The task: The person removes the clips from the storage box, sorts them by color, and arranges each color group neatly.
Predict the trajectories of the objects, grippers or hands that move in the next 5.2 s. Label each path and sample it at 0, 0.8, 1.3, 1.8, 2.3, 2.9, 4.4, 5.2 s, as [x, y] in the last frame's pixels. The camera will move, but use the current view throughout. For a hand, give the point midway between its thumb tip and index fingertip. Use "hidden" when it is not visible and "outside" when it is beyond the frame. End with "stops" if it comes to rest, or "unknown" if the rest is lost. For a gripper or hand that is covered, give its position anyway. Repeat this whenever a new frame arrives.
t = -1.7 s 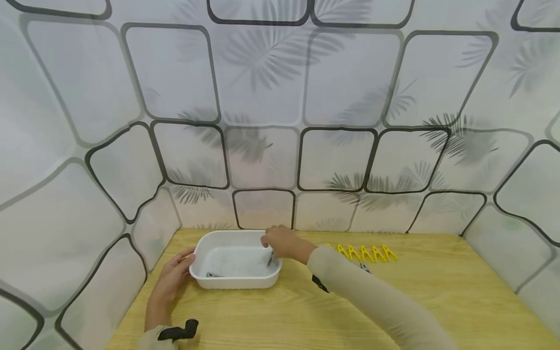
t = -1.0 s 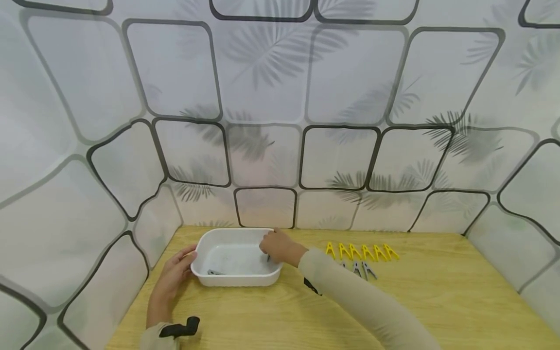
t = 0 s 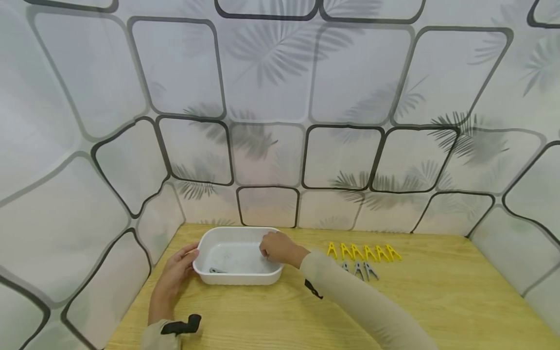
gray clothespin: [269, 257] [269, 256] [267, 256] [267, 257] [265, 260] [262, 261] [283, 252] [323, 249]
right hand: [268, 255] [272, 253] [270, 251] [270, 256] [265, 260] [265, 262] [290, 249] [329, 250]

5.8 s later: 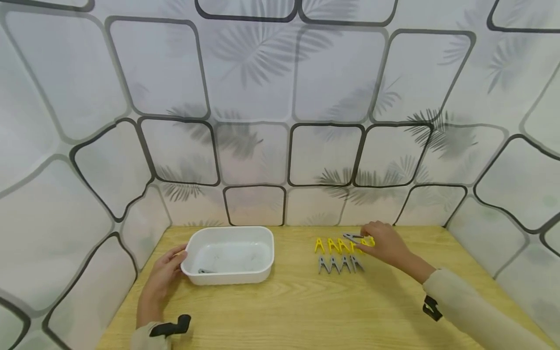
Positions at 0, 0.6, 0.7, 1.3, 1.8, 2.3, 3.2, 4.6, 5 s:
gray clothespin: [353, 238] [366, 248] [367, 252] [370, 257] [370, 259] [369, 262] stops
right hand: [359, 243] [372, 255] [372, 258] [374, 265] [373, 267] [371, 271] [369, 268] [317, 215] [273, 216]

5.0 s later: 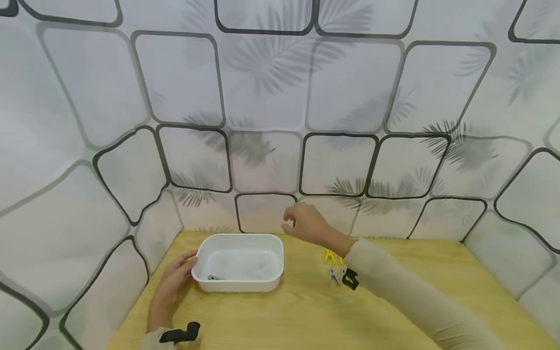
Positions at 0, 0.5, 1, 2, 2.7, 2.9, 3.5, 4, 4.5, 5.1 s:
gray clothespin: [214, 278] [214, 278] [214, 278] [214, 276] [220, 272] [222, 270] [230, 270] [237, 266] [251, 254] [331, 242]
right hand: [284, 224] [243, 247] [221, 267] [221, 272] [229, 270] [231, 270] [239, 270] [245, 266] [258, 256] [335, 247]

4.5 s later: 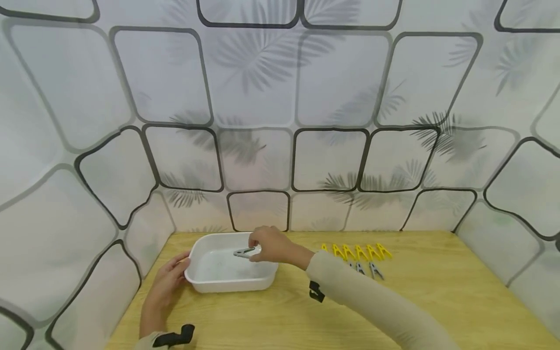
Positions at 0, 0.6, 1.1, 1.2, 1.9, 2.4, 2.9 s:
gray clothespin: [244, 253] [325, 238] [377, 245] [382, 248] [390, 266] stops
right hand: [251, 255] [329, 243] [380, 251] [383, 254] [392, 274] stops

